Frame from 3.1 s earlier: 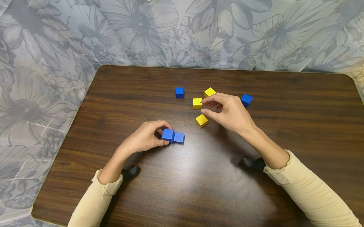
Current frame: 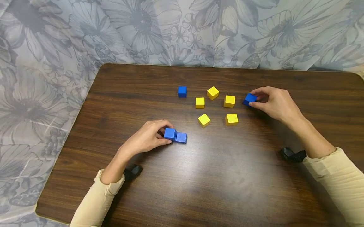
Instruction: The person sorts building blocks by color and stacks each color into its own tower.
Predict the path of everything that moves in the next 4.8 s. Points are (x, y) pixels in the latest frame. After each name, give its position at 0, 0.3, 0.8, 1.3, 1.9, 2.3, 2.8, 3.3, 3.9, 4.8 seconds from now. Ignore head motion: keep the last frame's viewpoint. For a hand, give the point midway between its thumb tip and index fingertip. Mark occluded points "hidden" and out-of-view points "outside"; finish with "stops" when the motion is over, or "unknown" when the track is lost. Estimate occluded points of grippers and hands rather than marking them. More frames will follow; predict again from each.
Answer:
blue cube block: (250, 99) (249, 99) (250, 97) (247, 99) (235, 105) (226, 109) (214, 115) (203, 121) (192, 126) (182, 134)
right hand: (256, 98) (256, 98) (258, 96) (253, 98) (242, 106) (234, 111) (222, 117) (210, 123) (198, 127) (189, 136)

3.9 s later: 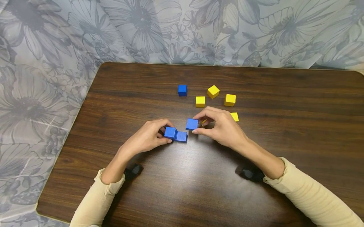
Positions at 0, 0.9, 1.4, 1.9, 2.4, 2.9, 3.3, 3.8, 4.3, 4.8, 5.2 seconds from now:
blue cube block: (192, 125) (182, 133) stops
right hand: (199, 126) (189, 135) (188, 136) (187, 137) (187, 136) (187, 133) (191, 118) (193, 104) (192, 93) (190, 88) (189, 87)

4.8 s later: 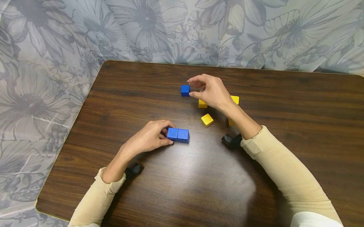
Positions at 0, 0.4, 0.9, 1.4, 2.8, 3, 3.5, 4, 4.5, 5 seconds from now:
blue cube block: (185, 91) (185, 91) (185, 91) (185, 91) (186, 100) (186, 101) (184, 109) (182, 115) (179, 125) (177, 130)
right hand: (194, 88) (192, 87) (191, 89) (191, 90) (192, 102) (192, 103) (190, 110) (189, 118) (186, 128) (184, 134)

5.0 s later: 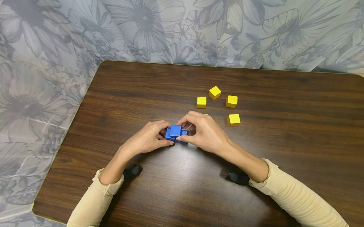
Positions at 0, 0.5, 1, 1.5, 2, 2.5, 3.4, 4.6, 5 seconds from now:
left hand: (178, 139) (178, 139) (178, 139) (180, 134) (186, 130) (202, 123) (235, 124) (239, 119) (239, 120)
right hand: (182, 134) (182, 134) (187, 132) (198, 130) (208, 125) (223, 120) (245, 118) stops

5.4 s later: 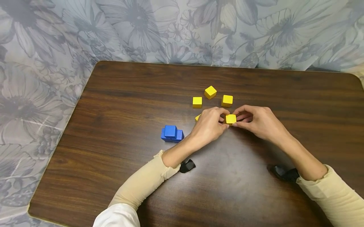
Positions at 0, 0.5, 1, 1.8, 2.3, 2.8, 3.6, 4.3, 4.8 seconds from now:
yellow cube block: (231, 119) (233, 121) (232, 125) (226, 136) (220, 139) (215, 140) stops
left hand: (235, 120) (236, 121) (235, 125) (230, 136) (224, 139) (219, 141) stops
right hand: (239, 120) (241, 122) (240, 126) (235, 138) (229, 142) (224, 144) (223, 143) (233, 120) (236, 104)

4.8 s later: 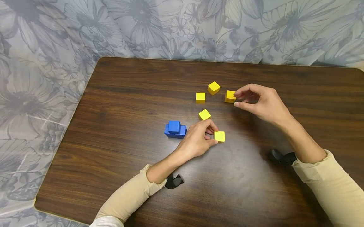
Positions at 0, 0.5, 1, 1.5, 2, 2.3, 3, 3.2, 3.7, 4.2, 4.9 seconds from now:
yellow cube block: (230, 96) (230, 96) (231, 96) (232, 97) (236, 102) (237, 107) (236, 118) (237, 122) (234, 130) (233, 134) (232, 137)
right hand: (240, 100) (240, 93) (239, 94) (239, 96) (242, 102) (243, 107) (243, 119) (244, 123) (241, 132) (240, 136) (237, 139)

